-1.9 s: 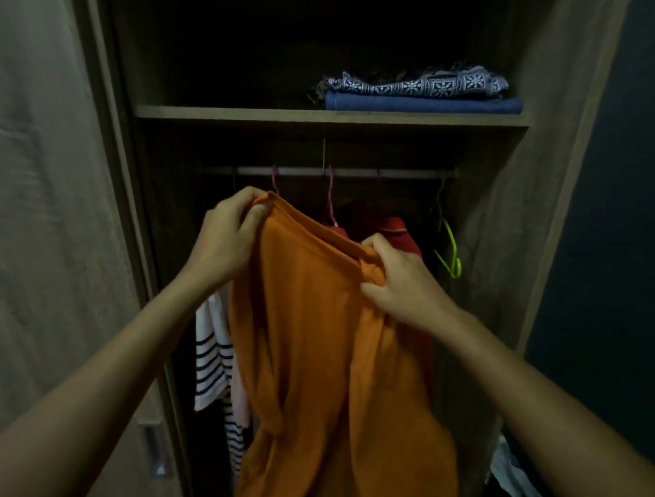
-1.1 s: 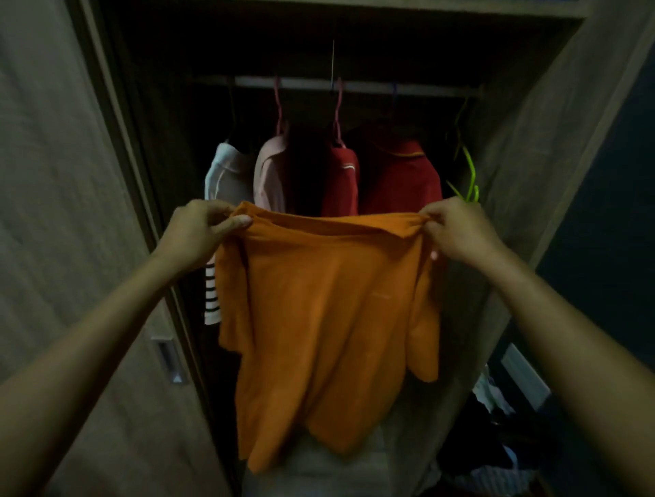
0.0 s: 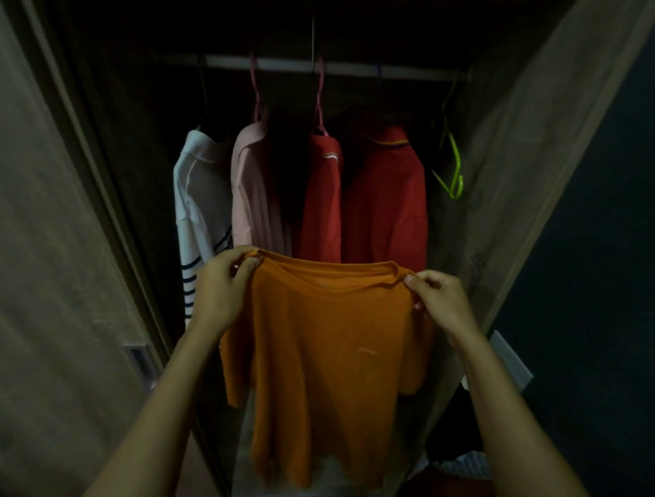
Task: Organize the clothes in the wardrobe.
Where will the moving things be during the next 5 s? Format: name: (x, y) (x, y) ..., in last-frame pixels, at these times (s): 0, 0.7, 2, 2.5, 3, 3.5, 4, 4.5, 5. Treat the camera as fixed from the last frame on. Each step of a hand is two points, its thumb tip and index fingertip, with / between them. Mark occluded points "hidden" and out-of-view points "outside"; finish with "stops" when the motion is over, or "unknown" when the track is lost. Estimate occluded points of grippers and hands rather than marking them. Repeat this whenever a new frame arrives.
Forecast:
orange shirt: (325, 364) (296, 279) (311, 272) (301, 297) (264, 325) (253, 319) (223, 332) (188, 339) (221, 357)
lime green hanger: (451, 164) (457, 121) (439, 176) (394, 226) (383, 161) (344, 154) (338, 183) (275, 255) (337, 209)
left hand: (254, 254)/(261, 246) (294, 222)/(308, 210) (309, 167)/(317, 161) (298, 171)/(305, 164) (272, 189)/(279, 184) (253, 192)/(273, 186) (227, 196)/(248, 191) (203, 175)/(225, 173) (207, 217)/(222, 209)
right hand: (408, 275)/(403, 284) (435, 146)/(462, 122) (420, 130)/(417, 146) (399, 168)/(413, 173) (425, 142)/(406, 151) (437, 155)/(409, 161) (384, 192)/(365, 191) (339, 233)/(321, 245) (391, 210)/(373, 211)

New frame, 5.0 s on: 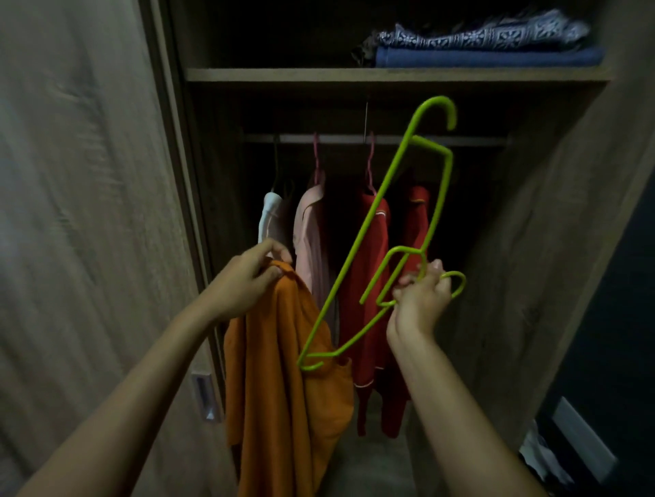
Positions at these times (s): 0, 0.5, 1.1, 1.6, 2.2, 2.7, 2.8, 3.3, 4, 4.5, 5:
orange shirt: (285, 389) (292, 393) (304, 369) (331, 397) (348, 385) (350, 370) (355, 371) (427, 386) (519, 349) (488, 303) (470, 293)
lime green hanger: (389, 261) (400, 239) (349, 304) (355, 319) (375, 288) (370, 263) (374, 261) (486, 276) (531, 266) (476, 189) (448, 175)
left hand: (280, 265)/(293, 259) (283, 301)/(310, 280) (285, 256)/(297, 254) (306, 276)/(316, 277) (318, 287)/(325, 283) (306, 270)/(318, 266) (314, 270)/(325, 265) (439, 313)/(464, 293) (468, 234)/(456, 198) (424, 240)/(424, 193) (419, 237)/(419, 187)
right hand: (438, 263)/(421, 264) (462, 240)/(438, 241) (407, 288)/(392, 291) (348, 282)/(357, 290) (366, 252)/(364, 248) (440, 287)/(436, 273) (439, 275)/(445, 260) (455, 287)/(431, 296) (530, 307)/(515, 297) (483, 212)/(476, 216) (461, 190)/(458, 192)

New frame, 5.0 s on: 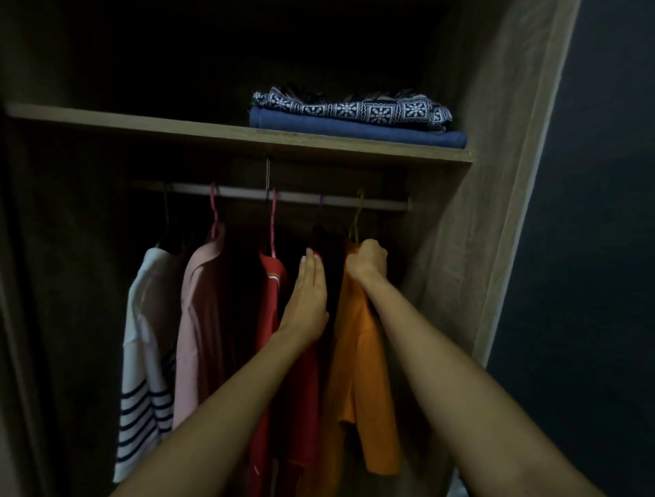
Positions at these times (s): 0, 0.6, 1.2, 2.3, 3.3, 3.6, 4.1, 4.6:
orange shirt: (355, 379) (353, 397) (354, 386) (320, 398) stops
lime green hanger: (355, 236) (358, 250) (359, 248) (359, 248) (359, 248) (359, 248) (359, 248) hidden
left hand: (314, 305)/(313, 250) (309, 331)/(306, 268) (287, 403)/(275, 339) outside outside outside (78, 362)/(72, 319) (187, 380)/(180, 317)
right hand: (358, 255)/(358, 256) (362, 303)/(364, 280) (369, 416)/(355, 422) outside/(66, 379) (10, 416)/(40, 389) outside/(19, 367) (102, 400)/(130, 369) (214, 404)/(245, 373)

